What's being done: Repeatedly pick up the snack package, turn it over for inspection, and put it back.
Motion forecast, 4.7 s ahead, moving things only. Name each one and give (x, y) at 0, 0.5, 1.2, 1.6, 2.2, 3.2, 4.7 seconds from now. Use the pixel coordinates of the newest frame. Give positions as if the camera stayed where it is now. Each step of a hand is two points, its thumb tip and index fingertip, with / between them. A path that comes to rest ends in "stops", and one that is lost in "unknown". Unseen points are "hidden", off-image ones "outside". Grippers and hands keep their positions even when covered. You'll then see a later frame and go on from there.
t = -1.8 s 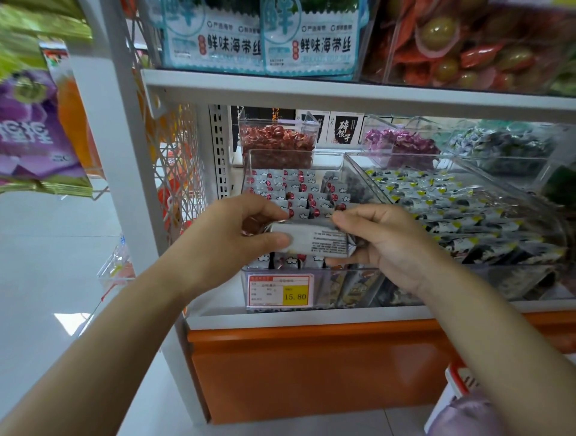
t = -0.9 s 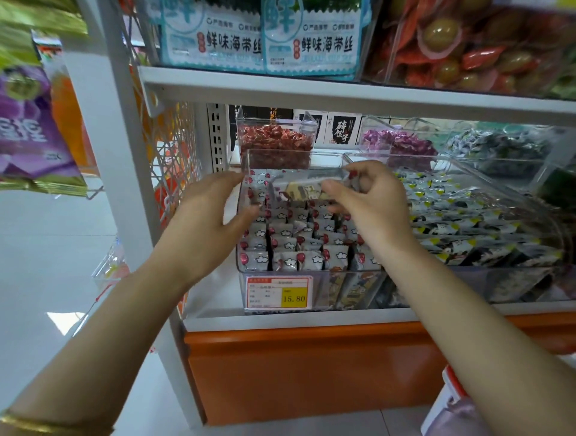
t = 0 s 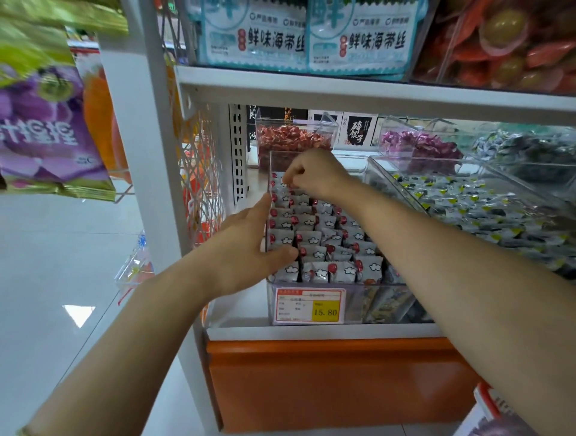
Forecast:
small cartoon-printed snack packet: (283, 186) (286, 178) (333, 214) (335, 211) (330, 217) (331, 226) (334, 244)
left hand: (299, 246)/(274, 184) (296, 234)/(279, 185) (286, 202)/(296, 212) (282, 202)/(302, 224) (274, 201)/(276, 224) (296, 222)/(303, 193) (309, 241)/(319, 218)
right hand: (292, 175)/(281, 180) (298, 150)/(298, 151) (384, 213)/(377, 211) (388, 213)/(378, 216) (382, 218)/(375, 215) (361, 220)/(353, 208) (366, 226)/(355, 237)

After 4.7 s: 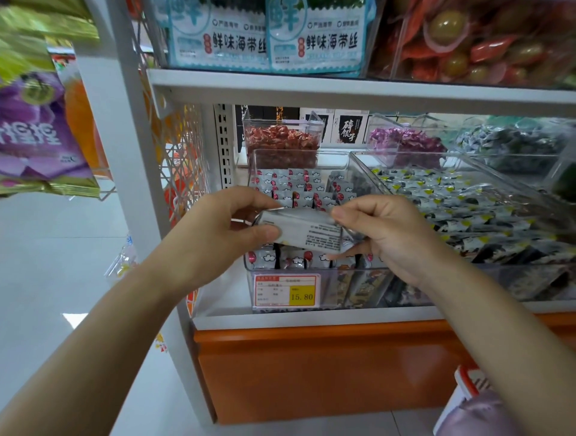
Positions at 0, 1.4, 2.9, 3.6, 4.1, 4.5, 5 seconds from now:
small cartoon-printed snack packet: (304, 230) (268, 179) hidden hidden hidden hidden hidden
small cartoon-printed snack packet: hidden hidden (302, 196) (289, 205) (296, 203) (296, 206) (304, 223)
left hand: (281, 228)/(288, 206) (278, 229)/(250, 175) (252, 203)/(240, 177) (232, 189)/(239, 221) (257, 208)/(260, 217) (249, 196)/(259, 202) (260, 220)/(285, 191)
right hand: (333, 213)/(325, 223) (261, 188)/(268, 176) (344, 176)/(342, 181) (333, 206)/(329, 206) (343, 200)/(337, 200) (330, 211)/(330, 201) (331, 204)/(330, 215)

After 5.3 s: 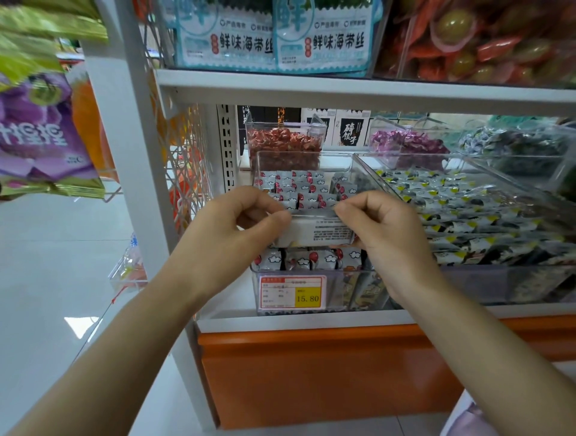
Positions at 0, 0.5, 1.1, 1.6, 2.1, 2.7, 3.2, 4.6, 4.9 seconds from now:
small cartoon-printed snack packet: (308, 230) (298, 234) (312, 230) (311, 195) (282, 167) hidden hidden hidden hidden
small cartoon-printed snack packet: hidden hidden hidden hidden hidden hidden (271, 166) (302, 206) (313, 216)
left hand: (282, 214)/(291, 213) (272, 205)/(269, 225) (292, 219)/(300, 200) (281, 189)/(269, 176) (286, 217)/(257, 173) (288, 221)/(260, 172) (285, 217)/(257, 169) (250, 202)/(267, 222) (266, 221)/(278, 200)
right hand: (335, 203)/(331, 214) (325, 210)/(322, 216) (338, 214)/(330, 226) (331, 195)/(334, 177) (282, 158)/(285, 148) (276, 161)/(270, 163) (278, 143)/(281, 147) (354, 206)/(337, 205) (363, 192)/(346, 193)

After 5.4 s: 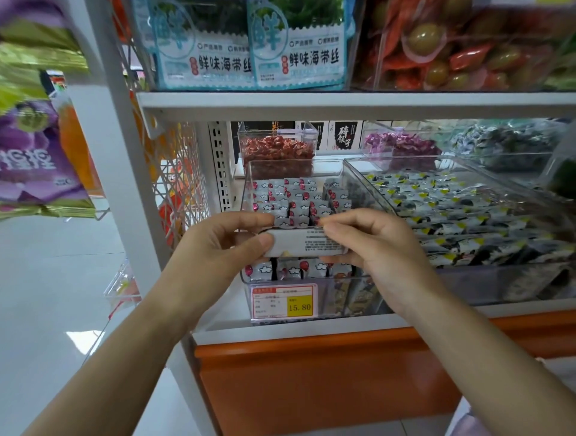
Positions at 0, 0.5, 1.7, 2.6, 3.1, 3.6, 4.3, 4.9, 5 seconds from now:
small cartoon-printed snack packet: (300, 243) (298, 252) (335, 170) (276, 168) hidden hidden hidden hidden hidden
small cartoon-printed snack packet: hidden hidden hidden hidden hidden hidden (264, 178) (296, 216) (299, 218)
left hand: (271, 237)/(277, 217) (274, 230)/(274, 246) (316, 202)/(294, 169) (316, 204)/(280, 196) (280, 218)/(259, 182) (283, 216)/(262, 186) (282, 215)/(264, 191) (262, 216)/(256, 206) (263, 213)/(264, 218)
right hand: (321, 226)/(316, 227) (316, 226)/(315, 239) (346, 160)/(351, 158) (275, 158)/(285, 151) (260, 185)/(261, 190) (261, 177)/(263, 174) (263, 163)/(265, 166) (334, 201)/(329, 204) (339, 204)/(335, 206)

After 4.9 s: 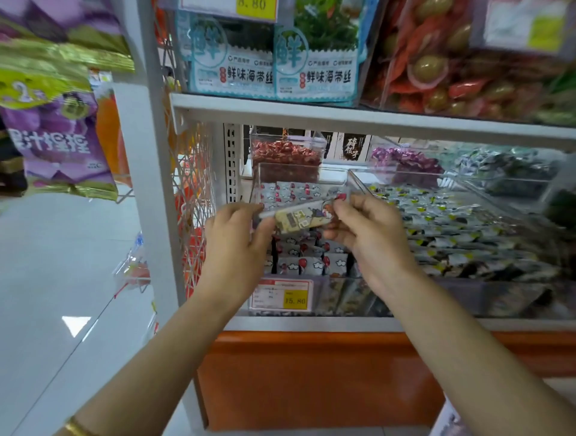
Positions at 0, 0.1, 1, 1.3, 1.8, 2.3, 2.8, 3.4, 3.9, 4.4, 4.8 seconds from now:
small cartoon-printed snack packet: (300, 217) (302, 218) (291, 215) (301, 222) (306, 231) (301, 240) (304, 207) (331, 166) (284, 164) hidden hidden
left hand: (268, 213)/(264, 204) (270, 211)/(270, 215) (252, 212)/(260, 208) (264, 214)/(275, 211) (278, 227)/(284, 202) (276, 222)/(275, 236) (271, 193)/(283, 205) (306, 186)/(279, 189) (307, 197)/(280, 192) (293, 207)/(271, 181) (274, 238)/(274, 202)
right hand: (335, 205)/(331, 208) (340, 208)/(336, 210) (331, 218)/(326, 206) (333, 210)/(332, 212) (328, 219)/(323, 220) (322, 218)/(315, 221) (322, 211)/(325, 182) (332, 159)/(344, 155) (285, 157)/(294, 148) (286, 166)/(279, 164) (300, 227)/(291, 222)

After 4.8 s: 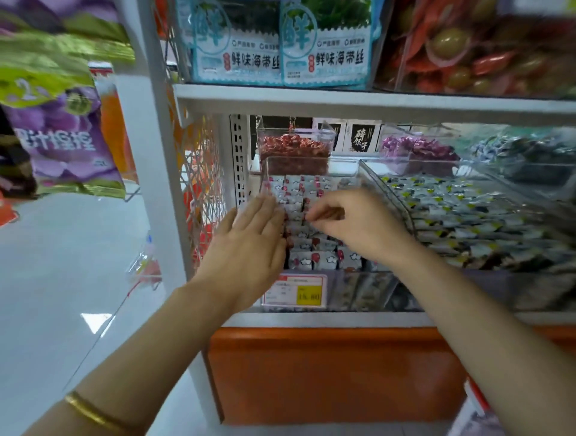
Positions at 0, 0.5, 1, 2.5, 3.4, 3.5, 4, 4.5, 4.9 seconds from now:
small cartoon-printed snack packet: (300, 261) (300, 257) (323, 224) (317, 222) (310, 243) (309, 242) (313, 211) (322, 233) (299, 259)
left hand: (285, 233)/(284, 195) (284, 242)/(285, 209) (302, 238)/(302, 222) (273, 214)/(295, 195) (291, 225)/(291, 232) (287, 219)/(287, 234) (286, 217)/(295, 213) (295, 271)/(289, 223) (298, 282)/(285, 208)
right hand: (311, 220)/(302, 215) (292, 239)/(297, 241) (359, 196)/(355, 196) (358, 206)/(351, 206) (336, 216)/(333, 225) (334, 218)/(331, 225) (338, 224)/(334, 189) (325, 215)/(333, 193) (281, 256)/(288, 246)

